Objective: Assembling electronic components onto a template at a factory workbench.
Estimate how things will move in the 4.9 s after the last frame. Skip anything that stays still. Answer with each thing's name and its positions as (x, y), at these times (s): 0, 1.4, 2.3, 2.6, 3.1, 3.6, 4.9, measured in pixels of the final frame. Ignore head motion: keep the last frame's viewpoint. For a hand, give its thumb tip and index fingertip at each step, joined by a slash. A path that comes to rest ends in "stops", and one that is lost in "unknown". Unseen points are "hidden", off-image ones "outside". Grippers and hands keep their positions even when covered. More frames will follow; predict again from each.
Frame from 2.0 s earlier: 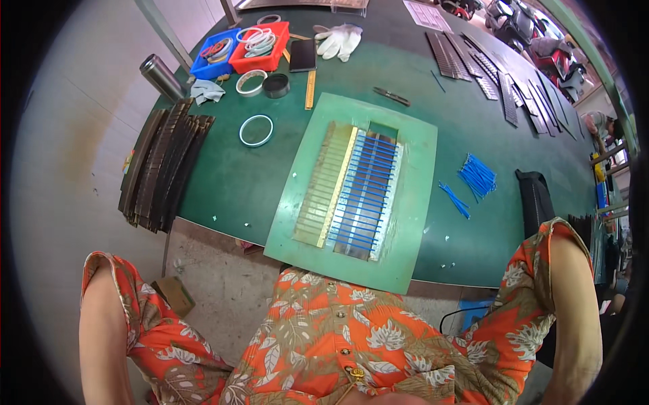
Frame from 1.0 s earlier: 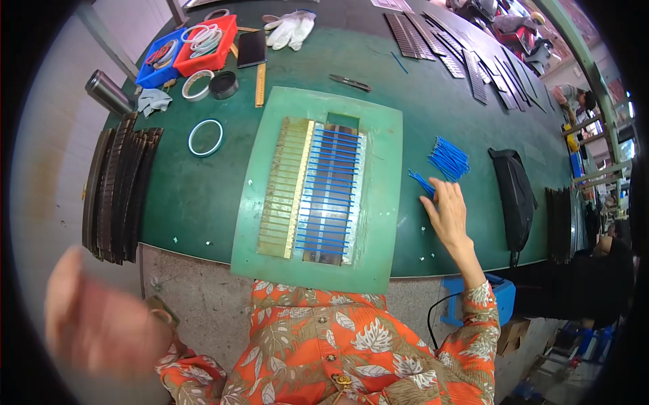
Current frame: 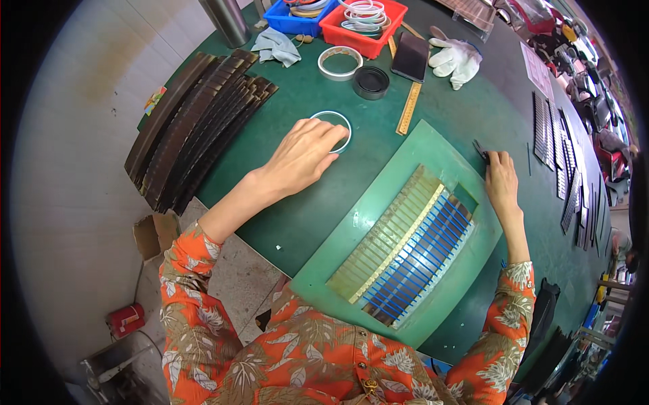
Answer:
green tape roll: (331, 132) (378, 341) (375, 342) (357, 352) (318, 375) (323, 368) (326, 369)
black thread snips: (482, 153) (452, 332) (449, 341) (445, 323) (494, 204) (470, 196) (469, 197)
left hand: (335, 156)/(343, 138) (393, 302)/(401, 302) (386, 328)/(394, 325) (355, 328)/(373, 308) (305, 396)/(323, 376) outside/(329, 388) outside/(324, 389)
right hand: (491, 167)/(490, 153) (439, 303)/(420, 297) (421, 315)/(427, 314) (429, 291)/(437, 295) (476, 201)/(479, 202) (450, 193)/(452, 196) (470, 205)/(468, 186)

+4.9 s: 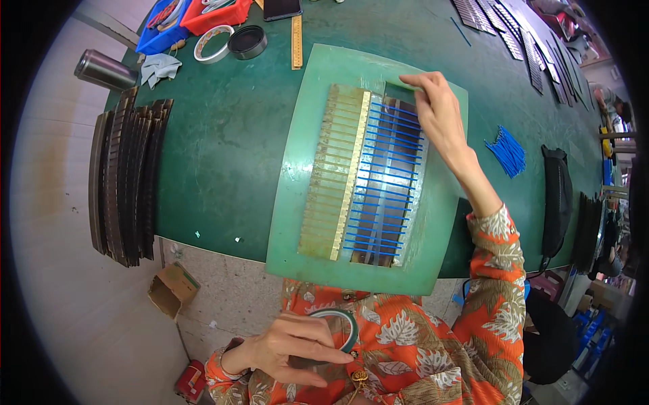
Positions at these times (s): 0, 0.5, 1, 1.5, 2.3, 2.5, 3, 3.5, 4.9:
green tape roll: (330, 335) (334, 329) (333, 333) (334, 329) (332, 322) (330, 320) (331, 314) (331, 308) (334, 297)
left hand: (327, 387)/(348, 356) (324, 385)/(349, 355) (323, 386)/(346, 357) (323, 384)/(348, 357) (323, 374)/(349, 349) (323, 371)/(347, 348) (328, 356)/(351, 337) (324, 336)/(345, 325) (326, 312)/(342, 308)
right hand: (417, 97)/(404, 80) (421, 133)/(387, 104) (420, 148)/(389, 108) (418, 155)/(388, 120) (417, 174)/(385, 139) (413, 174)/(386, 143) (416, 194)/(382, 156) (410, 204)/(379, 171) (397, 241)/(374, 213)

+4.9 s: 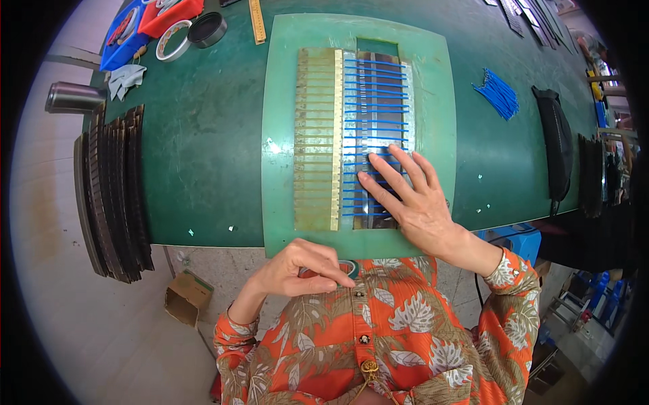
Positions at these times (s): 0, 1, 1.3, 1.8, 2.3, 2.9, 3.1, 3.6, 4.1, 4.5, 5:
green tape roll: (340, 270) (338, 271) (334, 269) (338, 278) (344, 285) (335, 283) (348, 288) (360, 287) (339, 301) (365, 318) (365, 316)
black thread snips: hidden hidden hidden hidden hidden hidden (421, 218) (427, 221) (421, 110) (408, 47) (398, 49)
left hand: (334, 288)/(351, 281) (332, 288)/(348, 275) (334, 270)/(350, 265) (349, 264)/(349, 237) (355, 252)/(361, 250) (354, 243)/(357, 254) (372, 250)/(374, 259) (381, 251)/(386, 256) (356, 329)/(358, 274) (378, 376)/(400, 334) (377, 380)/(402, 341)
right hand: (396, 201)/(365, 175) (394, 226)/(362, 201) (392, 231)/(361, 208) (390, 234)/(358, 217) (391, 202)/(386, 178) (381, 230)/(373, 215) (395, 222)/(393, 208) (397, 230)/(399, 221) (446, 59)/(451, 56) (390, 59)/(393, 61) (388, 59)/(395, 55)

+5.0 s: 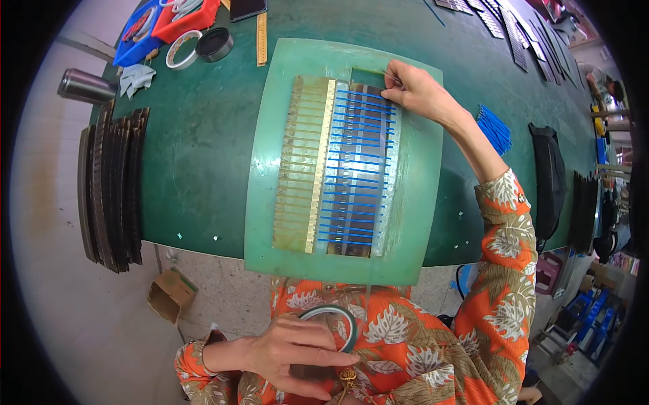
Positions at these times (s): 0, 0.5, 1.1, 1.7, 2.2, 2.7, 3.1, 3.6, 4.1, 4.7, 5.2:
green tape roll: (327, 332) (328, 323) (330, 316) (332, 309) (334, 308) (330, 308) (327, 304) (327, 295) (331, 296) (331, 296) (323, 297)
right hand: (385, 90)/(392, 86) (412, 123)/(385, 96) (412, 142)/(381, 109) (405, 161)/(379, 132) (407, 176)/(377, 144) (405, 185)/(381, 155) (407, 196)/(377, 164) unknown

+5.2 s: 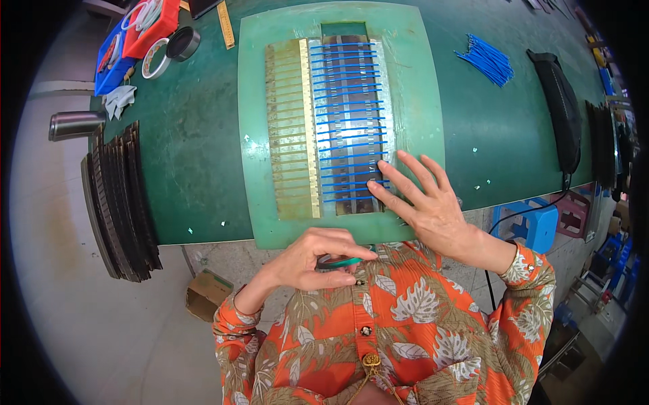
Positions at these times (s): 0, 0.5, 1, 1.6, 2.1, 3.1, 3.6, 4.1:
green tape roll: (340, 262) (345, 252) (352, 275) (355, 276) (337, 275) (207, 159) stops
dark strip with rows of blue sticks: (351, 123) (351, 123) (351, 123) (351, 123) (351, 123) (348, 111) (341, 107) (329, 32)
left hand: (351, 282)/(371, 255) (354, 260)/(370, 242) (365, 258)/(364, 227) (351, 236)/(369, 235) (331, 239)/(346, 231) (341, 54)/(345, 42) (353, 43)/(337, 44) outside

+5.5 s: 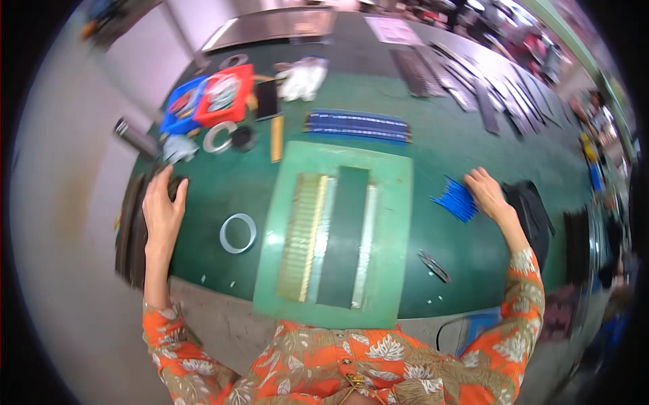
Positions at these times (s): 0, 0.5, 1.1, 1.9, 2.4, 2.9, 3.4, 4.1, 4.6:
plain dark brown strip: hidden (135, 223) (168, 206) (345, 248) stops
large bunch of blue sticks: (456, 199) (456, 199) (456, 199) (456, 199) (459, 203) (460, 202) (454, 196) (366, 242) (403, 251)
left hand: (188, 180)/(172, 166) (158, 229)/(137, 223) (166, 222)/(172, 233) (333, 278)/(331, 257) (329, 294)/(331, 276) (323, 291)/(328, 275) (338, 284)/(344, 269) (350, 260)/(346, 256) (338, 266)/(343, 241)
right hand: (474, 188)/(469, 183) (444, 193)/(438, 186) (361, 267)/(350, 253) (361, 251)/(370, 214) (459, 218)/(462, 209) (456, 219)/(454, 209) (455, 208)/(455, 205) (351, 241)/(344, 246) (394, 240)/(398, 246)

